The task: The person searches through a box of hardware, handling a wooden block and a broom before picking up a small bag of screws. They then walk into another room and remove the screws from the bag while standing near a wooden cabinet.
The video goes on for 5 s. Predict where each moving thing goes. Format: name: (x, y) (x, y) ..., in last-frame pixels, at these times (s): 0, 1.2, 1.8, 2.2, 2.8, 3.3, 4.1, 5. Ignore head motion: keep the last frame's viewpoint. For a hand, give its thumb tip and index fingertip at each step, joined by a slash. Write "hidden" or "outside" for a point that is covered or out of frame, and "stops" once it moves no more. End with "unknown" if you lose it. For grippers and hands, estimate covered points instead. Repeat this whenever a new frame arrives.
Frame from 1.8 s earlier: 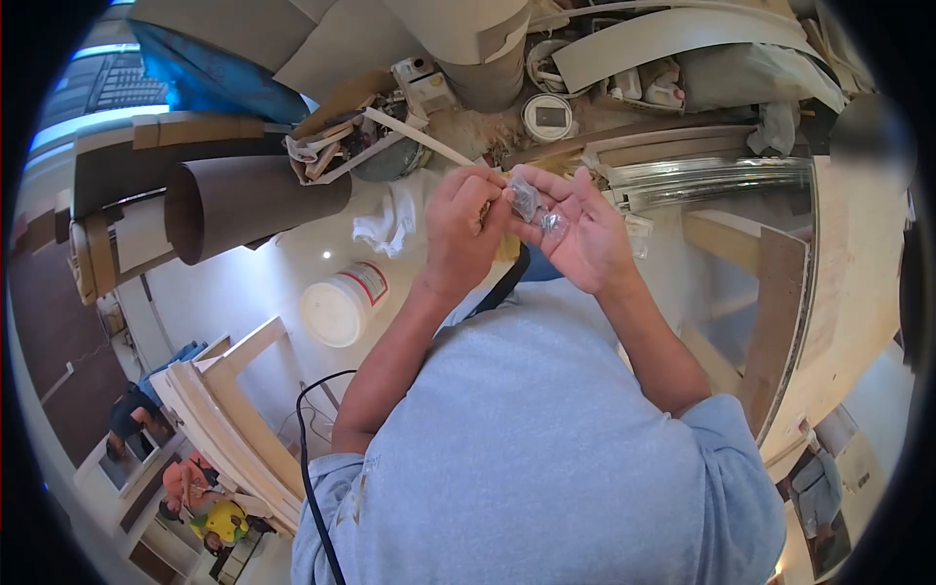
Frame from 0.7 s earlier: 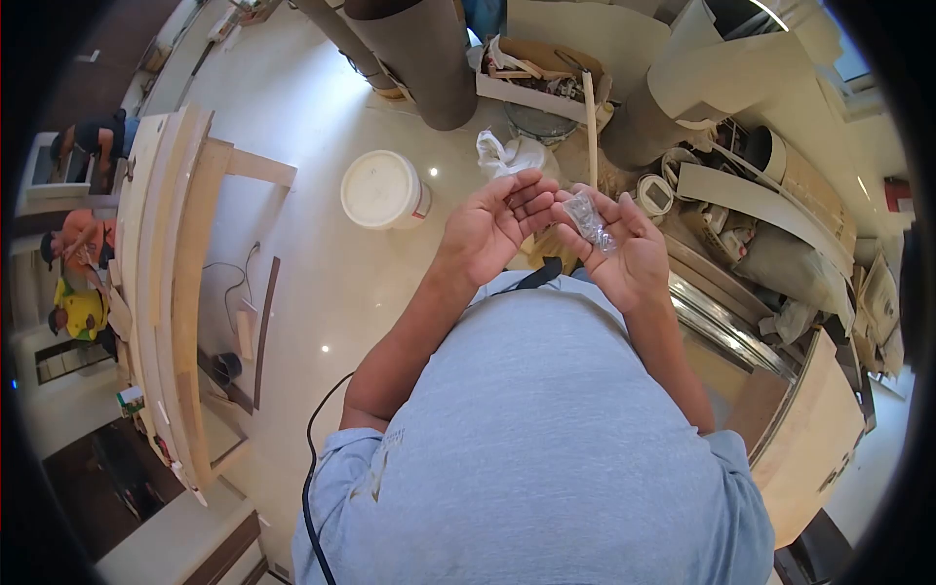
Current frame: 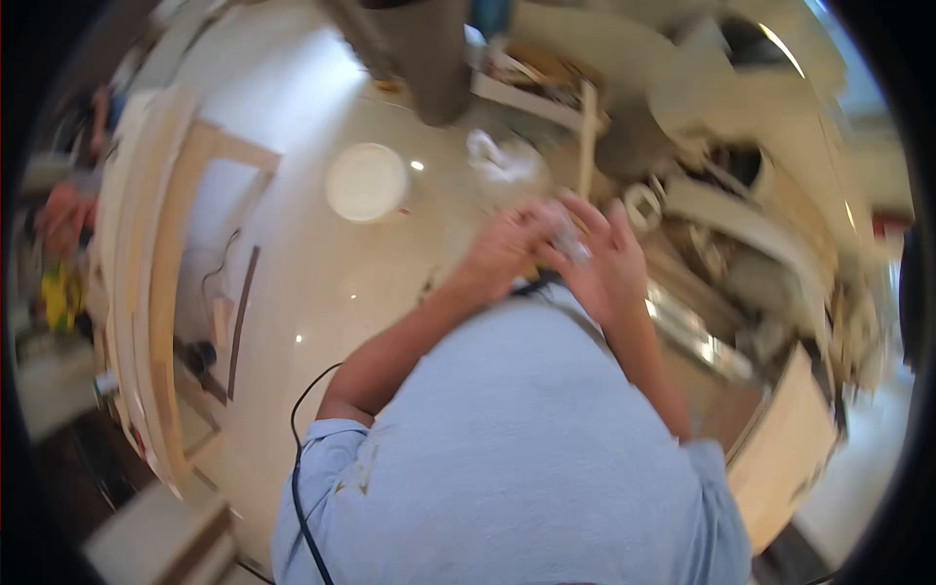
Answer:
small clear plastic bag of screws: (565, 234) (409, 395) (331, 574) (264, 554) (231, 555) (215, 558) (179, 547) hidden
left hand: (556, 215)/(567, 216) (365, 376)/(389, 393) (292, 562)/(319, 568) (241, 545)/(257, 550) (232, 559)/(229, 557) (214, 559)/(212, 557) (179, 549)/(178, 545) (125, 483)/(124, 480)
right hand: (616, 204)/(566, 197) (363, 398)/(340, 412) outside outside (181, 549)/(184, 553) (203, 450)/(206, 447) (180, 521)/(182, 520) (123, 489)/(122, 487)

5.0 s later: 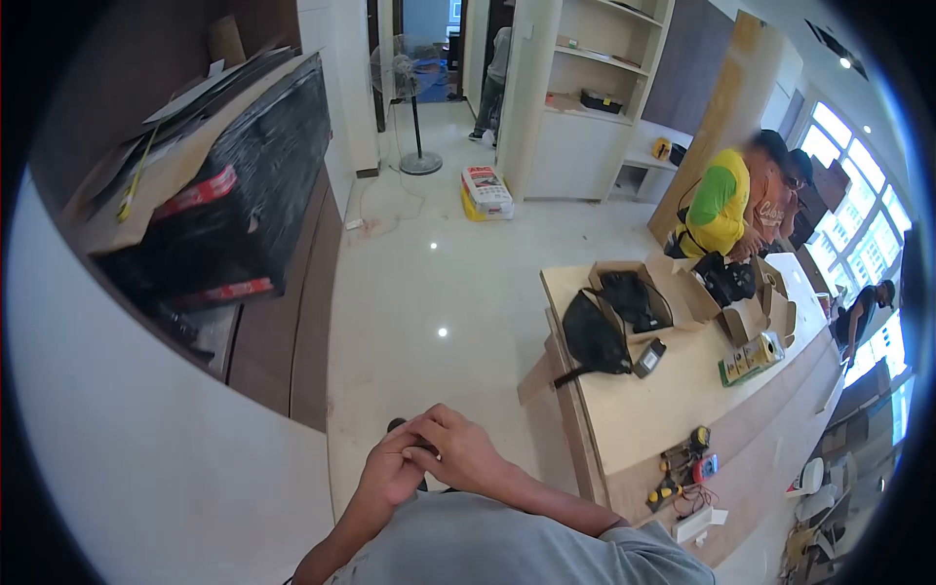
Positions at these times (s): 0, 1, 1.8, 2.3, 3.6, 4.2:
small clear plastic bag of screws: hidden hidden (443, 100) (453, 85) (468, 54) (493, 49)
left hand: (414, 427)/(427, 417) (436, 144)/(442, 148) (445, 97)/(446, 98) (456, 83)/(458, 83) (471, 52)/(470, 53) (493, 49)/(494, 48)
right hand: (416, 443)/(415, 430) (443, 135)/(442, 138) (448, 97)/(448, 99) (464, 82)/(463, 83) (512, 92)/(515, 95) (511, 95)/(513, 99)

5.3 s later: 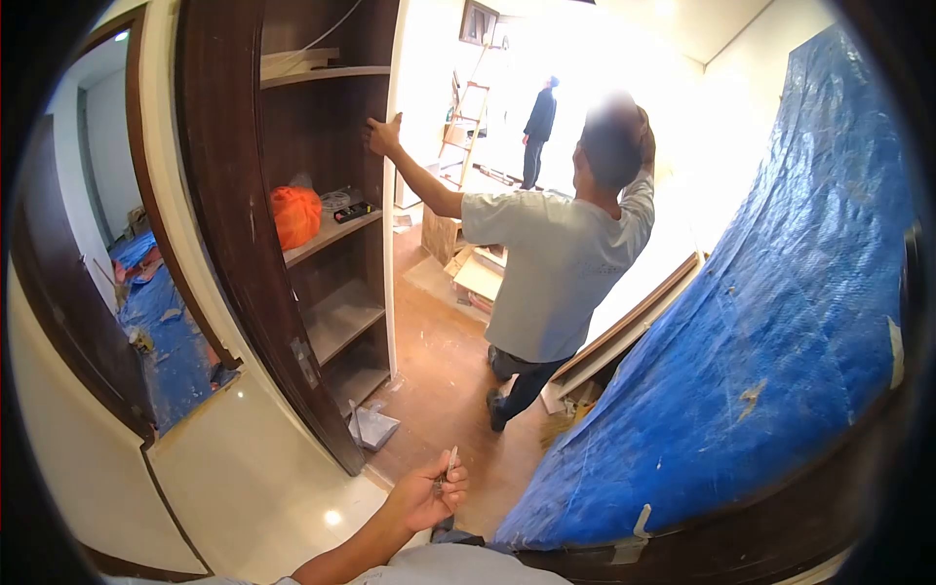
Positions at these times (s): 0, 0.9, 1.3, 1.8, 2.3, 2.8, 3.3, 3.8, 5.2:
small clear plastic bag of screws: (448, 468) (366, 380) (347, 374) (358, 372) (354, 383) (334, 395) (323, 395) hidden (335, 404)
left hand: (443, 445)/(450, 459) (363, 360)/(369, 372) (336, 349)/(354, 357) (362, 357)/(374, 356) (361, 356)/(366, 361) (345, 370)/(345, 377) (335, 373)/(334, 377) stops
right hand: (500, 529)/(505, 533) (454, 420)/(457, 427) (337, 374)/(344, 368) (366, 358)/(363, 353) (372, 356)/(365, 355) (353, 372)/(345, 370) (338, 371)/(340, 373) (348, 375)/(345, 380) (350, 384)/(348, 387)

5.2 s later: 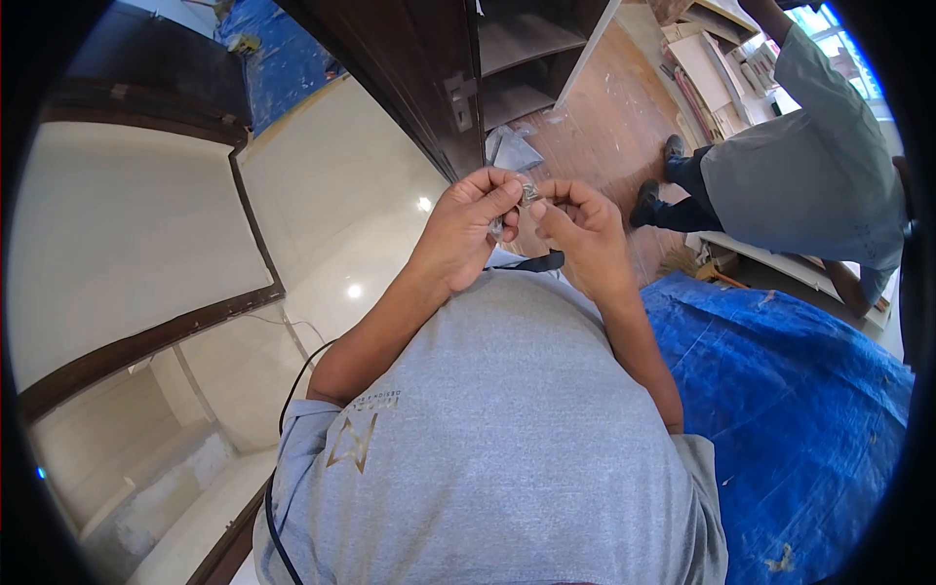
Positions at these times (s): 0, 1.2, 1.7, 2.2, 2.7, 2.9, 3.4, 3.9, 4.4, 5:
small clear plastic bag of screws: (497, 227) (487, 205) (496, 199) (561, 187) (546, 189) (538, 191) (545, 193) (550, 194) (549, 204) (551, 233)
small clear plastic bag of screws: (528, 193) (553, 189) hidden hidden hidden hidden hidden hidden hidden hidden
left hand: (516, 177)/(522, 183) (443, 136)/(526, 147) (439, 128)/(540, 136) (529, 156)/(559, 164) (536, 183)/(546, 166) (535, 190)/(542, 167) (541, 186)/(544, 185) (541, 187)/(545, 193) (540, 186)/(548, 198) (546, 226)/(551, 226)
right hand: (538, 198)/(531, 197) (559, 184)/(557, 184) (507, 214)/(515, 192) (581, 176)/(567, 181) (567, 180)/(553, 178) (557, 187)/(547, 174) (563, 191)/(556, 175) (570, 193)/(560, 186) (563, 205)/(557, 206) (557, 236)/(552, 232)

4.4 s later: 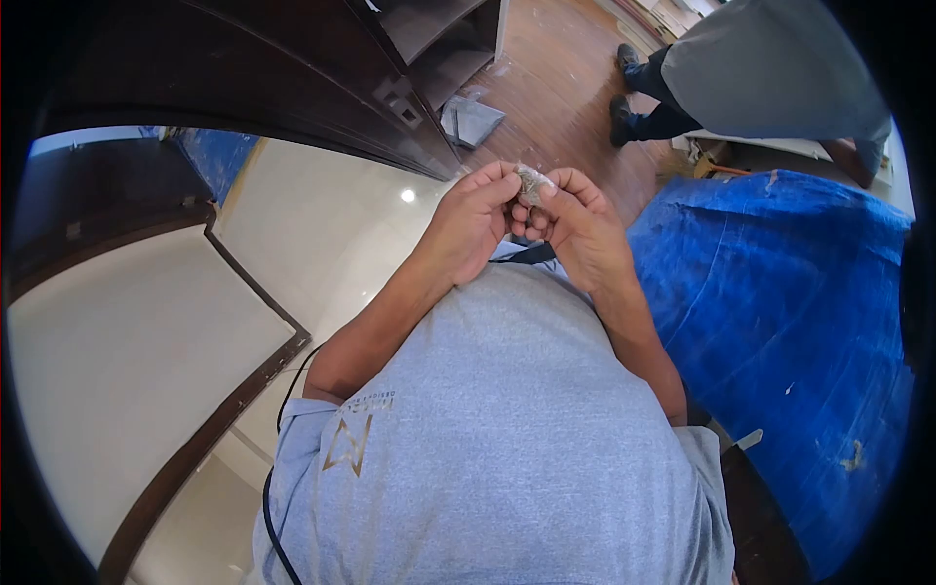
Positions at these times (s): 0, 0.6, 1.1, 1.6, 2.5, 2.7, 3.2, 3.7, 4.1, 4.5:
small clear plastic bag of screws: (532, 184) (545, 214) (596, 257) (626, 311) (624, 333) (610, 322) (575, 287) (564, 285) (560, 282) (563, 292)
small clear plastic bag of screws: hidden hidden (587, 289) (613, 338) (613, 363) (595, 356) (576, 338) (568, 318) stops
left hand: (515, 169)/(529, 178) (537, 208)/(543, 205) (590, 240)/(603, 247) (630, 297)/(636, 300) (623, 315)/(630, 314) (608, 302)/(616, 310) (585, 271)/(587, 291) (577, 266)/(580, 294) (578, 262)/(577, 290) (580, 271)/(581, 299)
right hand: (548, 181)/(542, 184) (553, 215)/(546, 211) (612, 263)/(600, 262) (630, 321)/(625, 315) (636, 341)/(626, 331) (622, 333)/(613, 323) (598, 331)/(594, 312) (592, 329)/(596, 313) (578, 335)/(596, 321) (570, 330)/(585, 318)

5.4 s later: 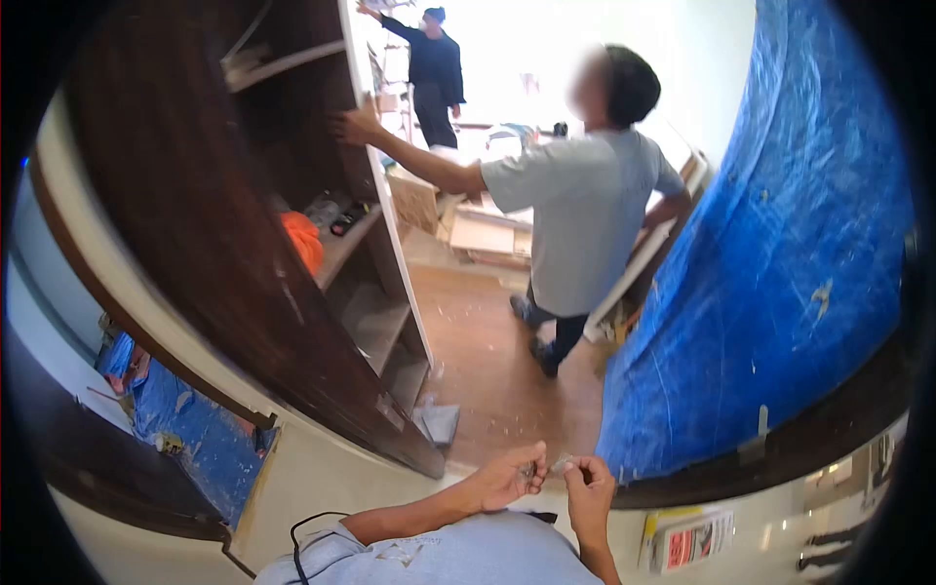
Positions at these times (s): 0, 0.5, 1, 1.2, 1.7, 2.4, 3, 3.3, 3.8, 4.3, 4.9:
left hand: (535, 442)/(543, 458) (538, 447)/(545, 451) (537, 444)/(544, 446) (538, 442)/(545, 444) (523, 439)/(533, 442) (515, 429)/(525, 440) (517, 427)/(527, 440) (517, 426)/(524, 439) (529, 436)/(550, 435) (525, 437)/(549, 434) (519, 438)/(543, 435)
right hand: (568, 464)/(568, 465) (547, 453)/(553, 456) (566, 446)/(567, 449) (564, 453)/(565, 452) (558, 458)/(557, 453) (545, 463)/(545, 454) (544, 461)/(543, 453) (542, 460)/(543, 453) (554, 453)/(556, 449) (539, 460)/(538, 454) (537, 460)/(534, 456)

